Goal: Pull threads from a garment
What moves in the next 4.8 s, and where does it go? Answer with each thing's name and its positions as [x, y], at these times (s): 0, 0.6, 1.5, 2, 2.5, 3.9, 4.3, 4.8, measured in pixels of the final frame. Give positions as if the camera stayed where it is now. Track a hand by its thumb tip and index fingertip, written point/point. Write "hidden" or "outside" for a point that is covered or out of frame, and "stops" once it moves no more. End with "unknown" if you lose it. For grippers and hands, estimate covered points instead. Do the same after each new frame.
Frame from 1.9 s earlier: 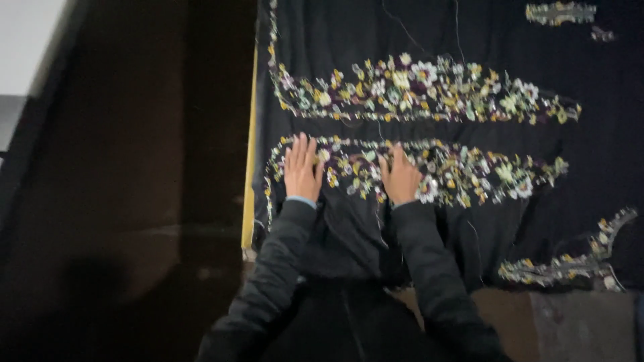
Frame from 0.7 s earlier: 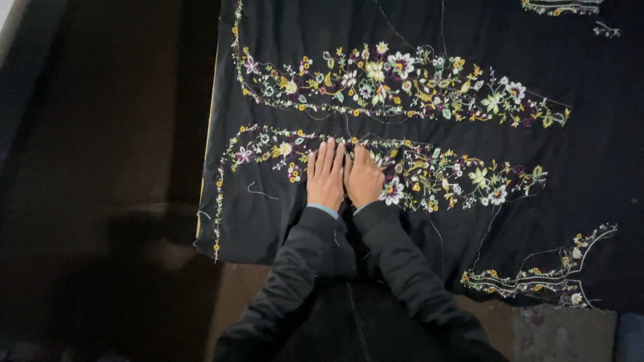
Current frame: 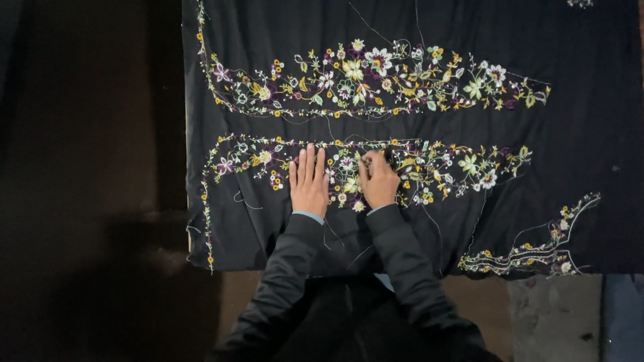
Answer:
left hand: [328, 171]/[323, 148] [332, 159]/[329, 140] [330, 148]/[322, 127] [333, 150]/[324, 128] [387, 150]/[386, 126] [416, 163]/[425, 146] [412, 163]/[421, 145] [418, 159]/[424, 141]
right hand: [360, 161]/[367, 155] [371, 161]/[373, 159] [395, 161]/[380, 164] [400, 159]/[408, 165] [396, 150]/[408, 169] [440, 173]/[444, 186] [445, 162]/[446, 179] [430, 167]/[430, 165]

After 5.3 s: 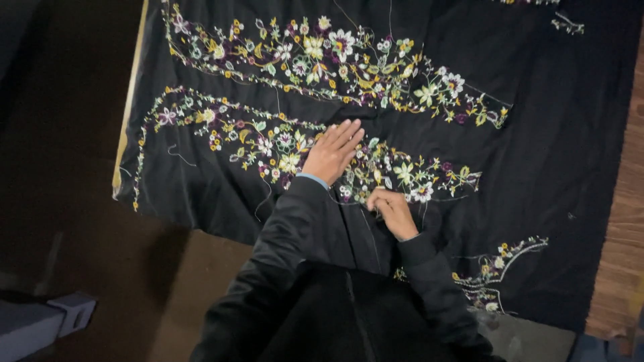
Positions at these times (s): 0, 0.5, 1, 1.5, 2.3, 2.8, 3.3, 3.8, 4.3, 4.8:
tangled clump of threads: hidden hidden hidden hidden hidden hidden [388, 216] [375, 194] [361, 171] hidden
left hand: [358, 150]/[366, 131] [332, 144]/[345, 133] [320, 149]/[336, 137] [318, 146]/[333, 133] [372, 168]/[379, 146] [369, 159]/[376, 136] [347, 158]/[357, 141] [333, 155]/[337, 135] [330, 153]/[330, 130] [325, 151]/[325, 126]
right hand: [374, 197]/[365, 206] [364, 176]/[366, 154] [349, 197]/[348, 182] [388, 197]/[380, 207] [390, 175]/[390, 189] [402, 179]/[405, 190] [382, 184]/[380, 199] [373, 217]/[378, 206] [373, 149]/[367, 161] [353, 141]/[347, 146]

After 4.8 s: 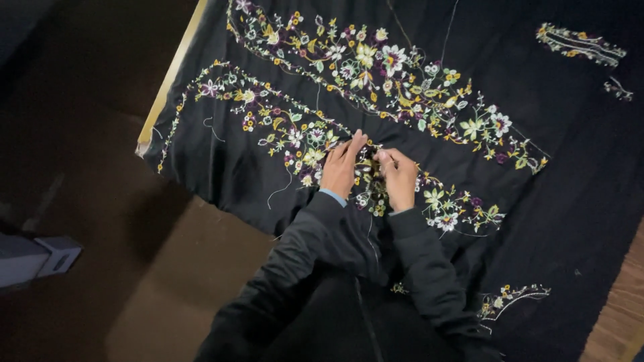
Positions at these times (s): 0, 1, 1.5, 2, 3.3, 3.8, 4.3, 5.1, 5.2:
left hand: [351, 156]/[359, 132] [338, 178]/[348, 162] [317, 179]/[318, 158] [315, 178]/[313, 157] [313, 171]/[310, 153] [409, 199]/[414, 180] [416, 205]/[438, 193] [423, 215]/[438, 192] [424, 212]/[438, 190]
right hand: [383, 152]/[376, 156] [362, 212]/[360, 209] [353, 209]/[357, 209] [368, 190]/[363, 195] [375, 194]/[373, 202] [420, 199]/[417, 199] [450, 215]/[446, 216] [439, 223]/[431, 225] [462, 232]/[453, 234]

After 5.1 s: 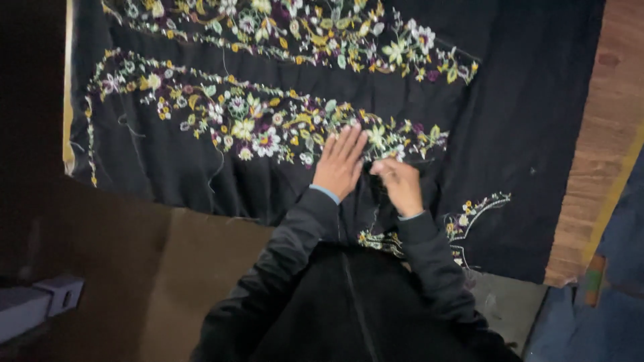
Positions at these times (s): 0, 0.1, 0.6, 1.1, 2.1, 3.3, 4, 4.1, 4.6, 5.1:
left hand: [362, 160]/[367, 132] [361, 157]/[366, 130] [386, 156]/[389, 130] [388, 158]/[389, 131] [449, 163]/[460, 136] [435, 165]/[440, 120] [423, 156]/[434, 120] [424, 154]/[431, 119] [422, 149]/[424, 109] [425, 150]/[434, 113]
right hand: [377, 164]/[371, 168] [402, 167]/[395, 172] [406, 173]/[412, 173] [425, 171]/[415, 170] [464, 175]/[460, 172] [440, 158]/[441, 156] [436, 153]/[433, 151] [433, 158]/[430, 152] [456, 176]/[448, 185] [475, 179]/[463, 183]

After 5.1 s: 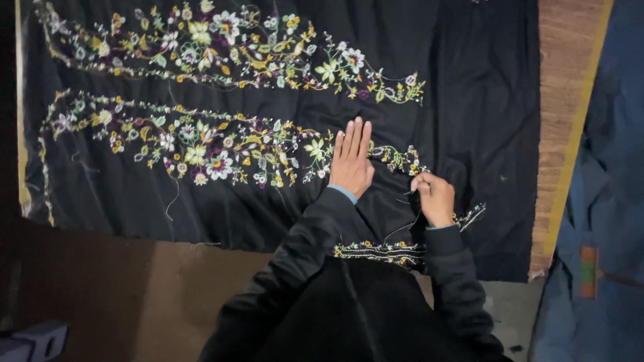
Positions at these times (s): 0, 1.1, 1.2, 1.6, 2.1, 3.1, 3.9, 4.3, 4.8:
left hand: [368, 158]/[368, 123] [413, 167]/[418, 148] [412, 167]/[417, 148] [412, 168]/[417, 147] [408, 165]/[414, 141] [369, 175]/[382, 160] [314, 162]/[322, 145] [316, 162]/[316, 140] [309, 164]/[309, 140]
right hand: [422, 182]/[412, 187] [418, 159]/[420, 157] [429, 158]/[431, 158] [429, 157]/[427, 161] [411, 201]/[410, 199] [383, 167]/[381, 151] [341, 161]/[343, 163] [331, 155]/[334, 160] [331, 169]/[338, 169]

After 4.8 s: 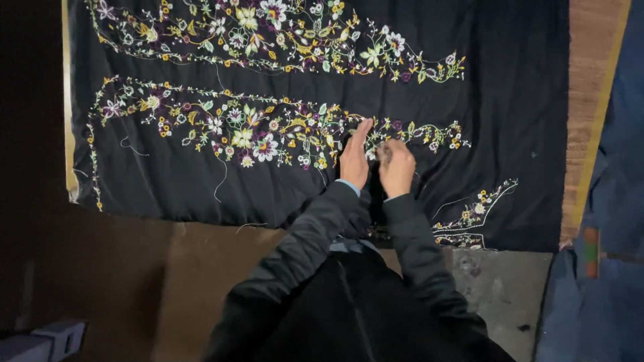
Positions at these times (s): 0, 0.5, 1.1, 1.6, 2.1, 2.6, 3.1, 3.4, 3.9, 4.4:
tangled clump of threads: hidden hidden hidden hidden hidden hidden hidden [325, 218] [336, 173] [351, 202]
left hand: [363, 141]/[364, 118] [364, 143]/[364, 119] [328, 142]/[333, 125] [324, 148]/[330, 131] [316, 150]/[323, 133] [308, 149]/[319, 133] [325, 164]/[331, 145] [323, 165]/[332, 149] [296, 150]/[298, 130] [344, 207]/[341, 211]
right hand: [378, 148]/[384, 147] [391, 144]/[388, 145] [367, 161]/[368, 154] [350, 165]/[356, 154] [332, 177]/[331, 176] [333, 198]/[334, 201] [311, 257]/[301, 251] [315, 226]/[308, 220] [341, 176]/[335, 148] [364, 202]/[358, 184]

